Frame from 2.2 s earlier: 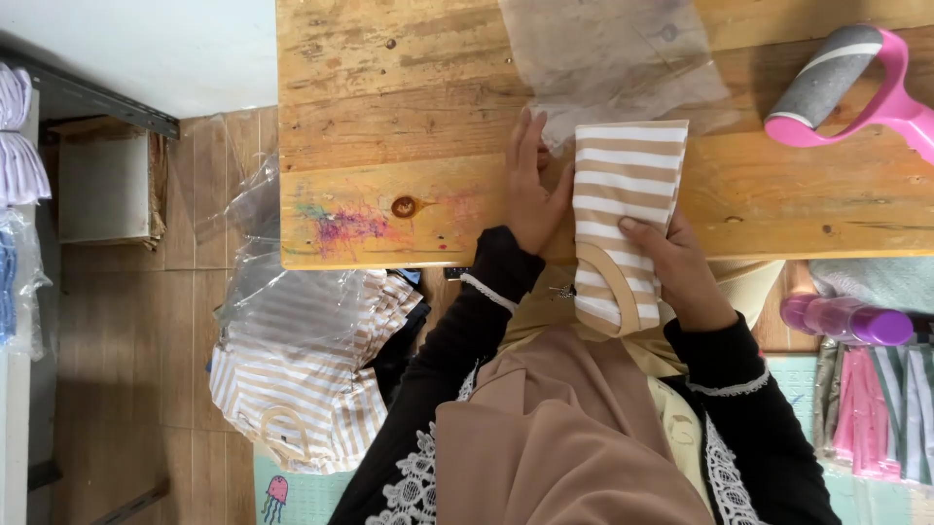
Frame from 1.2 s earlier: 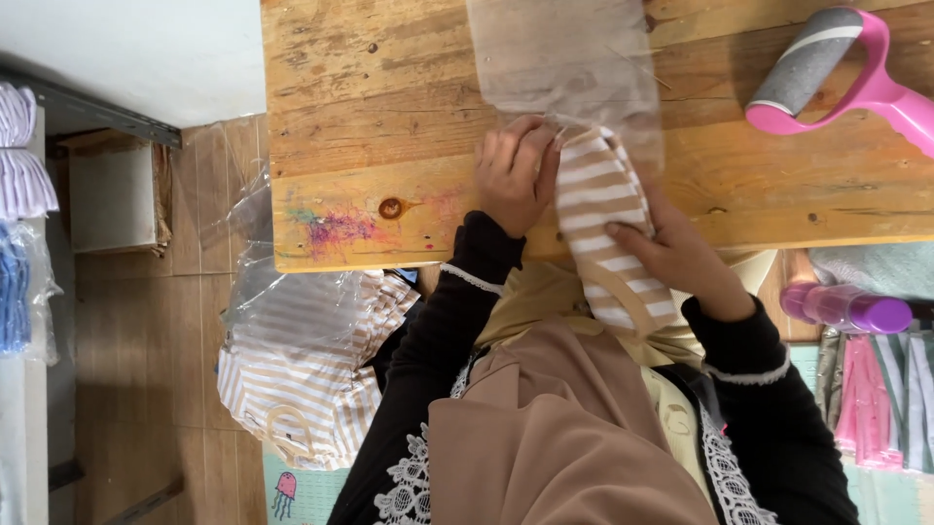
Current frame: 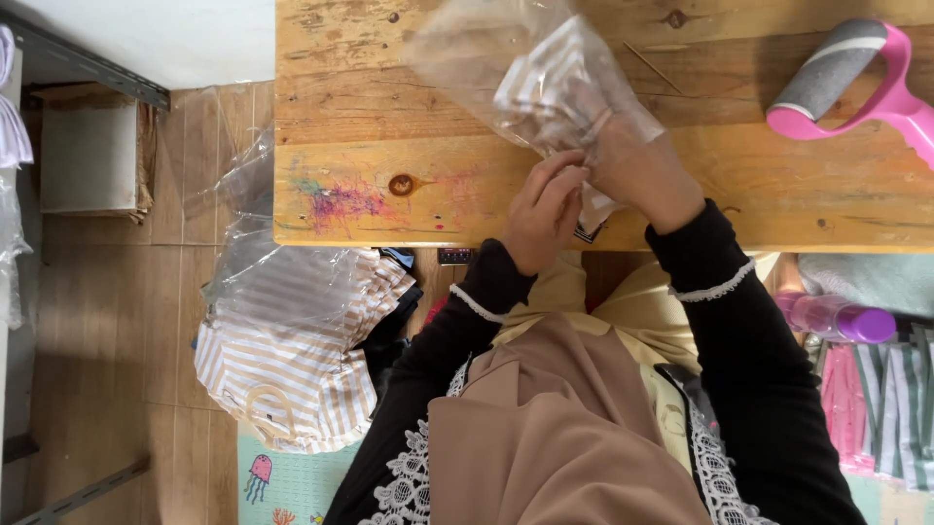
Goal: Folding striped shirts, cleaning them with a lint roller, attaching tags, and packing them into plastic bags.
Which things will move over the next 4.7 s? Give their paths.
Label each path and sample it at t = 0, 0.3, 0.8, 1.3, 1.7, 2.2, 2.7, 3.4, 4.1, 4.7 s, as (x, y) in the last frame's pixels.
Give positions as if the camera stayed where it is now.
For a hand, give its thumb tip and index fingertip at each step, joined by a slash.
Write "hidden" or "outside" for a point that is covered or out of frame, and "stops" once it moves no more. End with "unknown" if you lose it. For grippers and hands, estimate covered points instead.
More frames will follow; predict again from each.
folded beige and white striped shirt: (572, 109) (563, 104) (546, 120) (551, 91) (542, 87) (547, 94) (566, 100) (559, 102) (559, 105) (552, 77)
clear plastic bag: (528, 80) (531, 82) (521, 93) (529, 84) (522, 80) (525, 89) (557, 98) (554, 103) (556, 107) (559, 93)
left hand: (575, 192)/(585, 170) (556, 199)/(563, 177) (541, 203)/(547, 188) (527, 205)/(532, 191) (535, 211)/(538, 189) (530, 210)/(551, 195) (482, 159)/(445, 122) (450, 86)/(444, 53) (450, 86)/(446, 53) (560, 168)/(547, 92)
right hand: (589, 143)/(584, 122) (555, 156)/(555, 90) (548, 148)/(530, 133) (517, 158)/(500, 122) (525, 139)/(508, 93) (532, 158)/(509, 120) (549, 188)/(531, 129) (577, 200)/(555, 152) (553, 201)/(543, 196) (525, 171)/(514, 120)

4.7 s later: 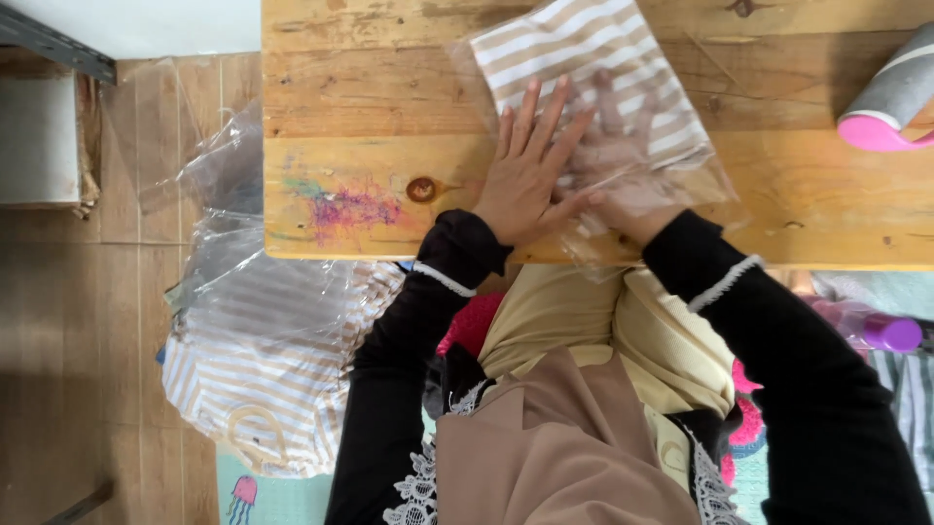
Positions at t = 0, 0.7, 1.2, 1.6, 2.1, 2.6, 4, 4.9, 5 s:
folded beige and white striped shirt: (591, 90) (578, 124) (569, 126) (560, 125) (571, 119) (594, 121) (592, 125) (580, 125) (580, 125)
clear plastic bag: (598, 109) (593, 136) (589, 145) (583, 141) (599, 131) (625, 135) (613, 150) (590, 149) (583, 149)
left hand: (598, 195)/(588, 109) (571, 103)/(557, 37) (607, 150)/(591, 91) (602, 218)/(590, 189) (617, 183)/(601, 185) (642, 153)/(626, 119) (599, 123)/(575, 51) (538, 263)/(549, 245) (532, 270)/(541, 257)
right hand: (550, 189)/(542, 134) (558, 215)/(548, 136) (666, 261)/(653, 230) (633, 217)/(659, 206) (633, 206)/(650, 181) (669, 207)/(686, 188) (689, 256)/(727, 203) (667, 287)/(681, 224) (668, 281)/(672, 211)

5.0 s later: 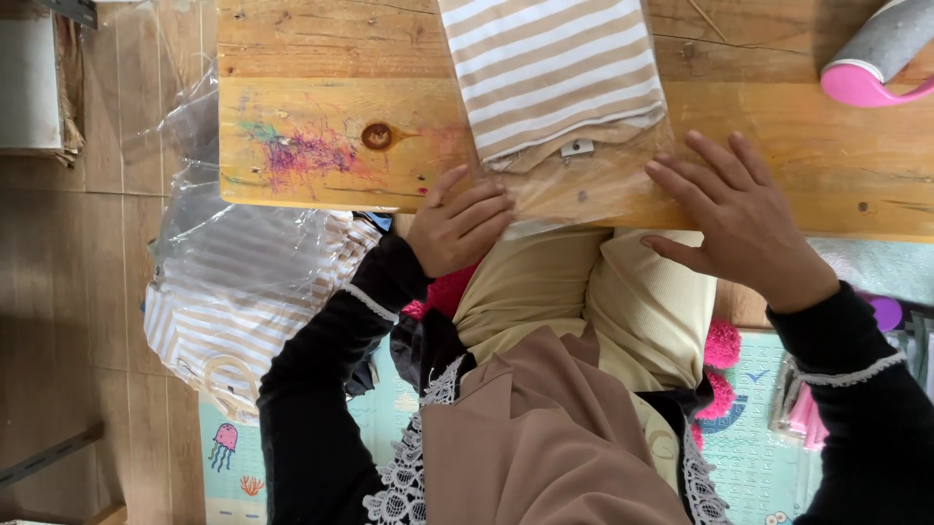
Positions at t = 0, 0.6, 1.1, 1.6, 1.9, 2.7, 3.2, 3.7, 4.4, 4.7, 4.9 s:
folded beige and white striped shirt: (552, 66) (552, 66) (552, 66) (552, 66) (552, 66) (552, 66) (552, 66) (571, 44) (548, 92) (542, 106) (547, 117)
clear plastic bag: (558, 90) (557, 102) (554, 71) (555, 74) (554, 75) (570, 57) (578, 32) (584, 39) (556, 96) (548, 106) (553, 114)
left hand: (503, 225)/(511, 210) (486, 215)/(496, 196) (469, 143)/(472, 138) (469, 132)/(469, 143) (468, 124)/(487, 64) (589, 199)/(587, 125) (588, 202)/(582, 115) (512, 173)/(530, 144) (434, 51)/(409, 6) (543, 77)/outside (549, 99)/(518, 12)
right hand: (645, 237)/(651, 160) (660, 223)/(653, 206) (668, 107)/(670, 101) (643, 102)/(653, 104) (642, 106)/(653, 106) (664, 100)/(678, 98) (575, 170)/(589, 97) (614, 186)/(631, 102) outside (531, 35)/outside (534, 56)/outside

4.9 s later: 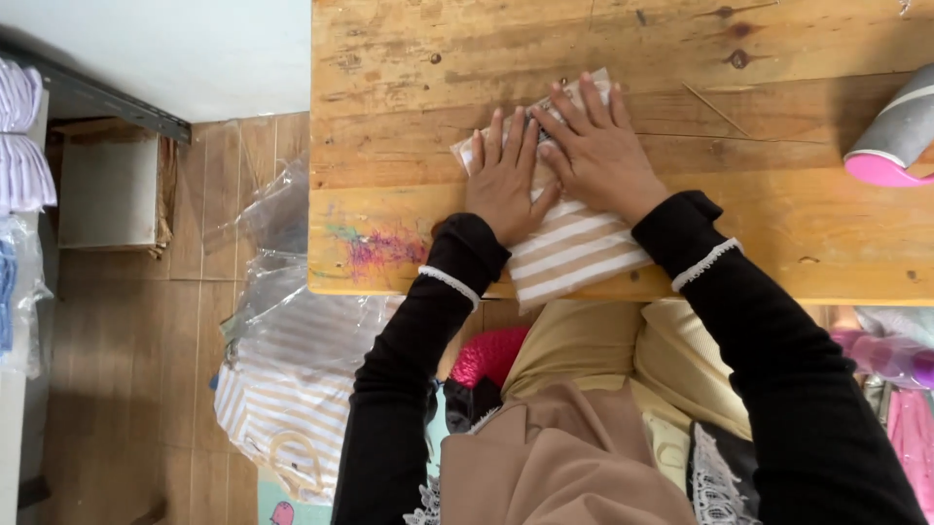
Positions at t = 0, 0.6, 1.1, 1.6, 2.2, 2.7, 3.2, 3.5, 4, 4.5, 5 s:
folded beige and white striped shirt: (562, 193) (543, 198) (706, 329) outside outside outside hidden hidden hidden hidden hidden
clear plastic bag: (562, 193) (562, 203) (848, 388) outside outside outside hidden hidden hidden hidden hidden
unfolded beige and white striped shirt: (289, 401) (289, 401) (289, 401) (289, 401) (289, 401) (289, 401) (289, 401) (289, 401) (289, 401) (254, 474) (275, 459)
left hand: (559, 181)/(530, 117) (499, 150)/(477, 135) (768, 378)/(750, 347) outside outside outside (518, 338)/(499, 305) (374, 398)/(339, 393) (337, 417)/(308, 424) (333, 448)/(324, 433) (386, 459)/(353, 449)
right hand: (542, 150)/(539, 105) (553, 142)/(560, 88) (913, 422)/outside outside outside outside unknown

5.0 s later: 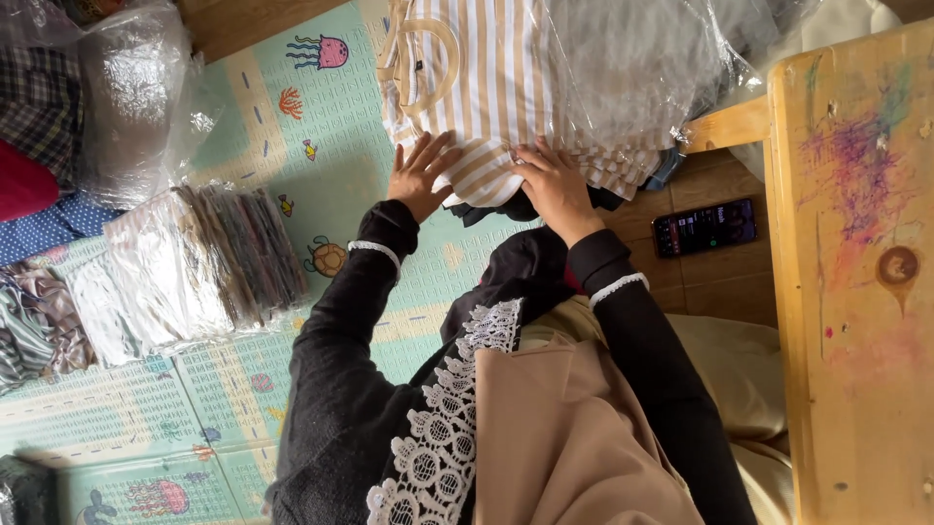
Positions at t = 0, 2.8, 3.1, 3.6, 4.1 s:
unfolded beige and white striped shirt: (499, 80) (893, 333) stops
left hand: (451, 189)/(458, 148) (441, 92)/(453, 100) (447, 101)/(443, 109) (508, 114)/(472, 66) (704, 172)/(712, 88)

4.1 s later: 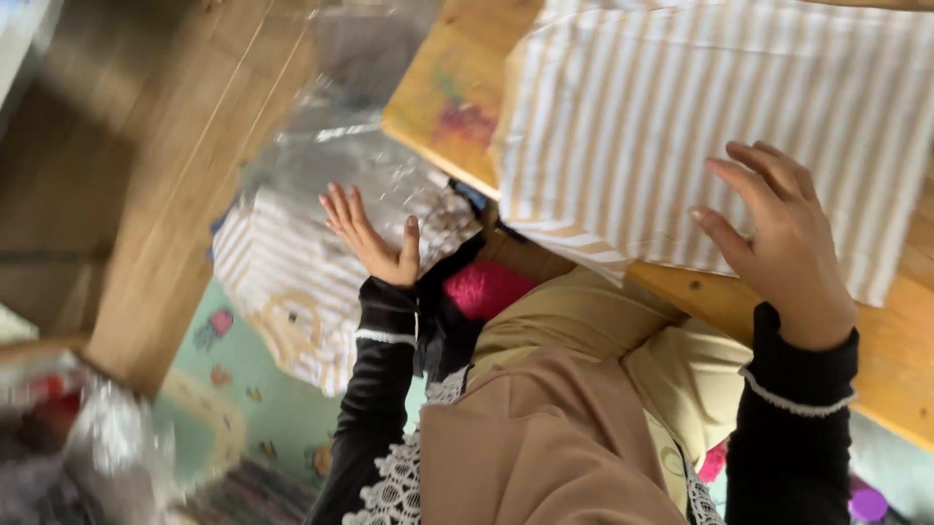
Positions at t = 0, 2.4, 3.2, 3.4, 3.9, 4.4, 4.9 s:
pink lint roller: hidden (702, 233) (614, 44) outside outside outside (685, 94)
left hand: (418, 219)/(359, 191) (465, 234)/(418, 197) (598, 119)/(561, 39) (596, 129)/(563, 43) (595, 116)/(590, 52) (600, 120)/(601, 60) (597, 85)/(607, 36)
right hand: (697, 217)/(709, 166) (696, 259)/(705, 222) (635, 78)/(637, 52) (565, 15)/outside outside (868, 32)/outside (705, 128)/(715, 91)

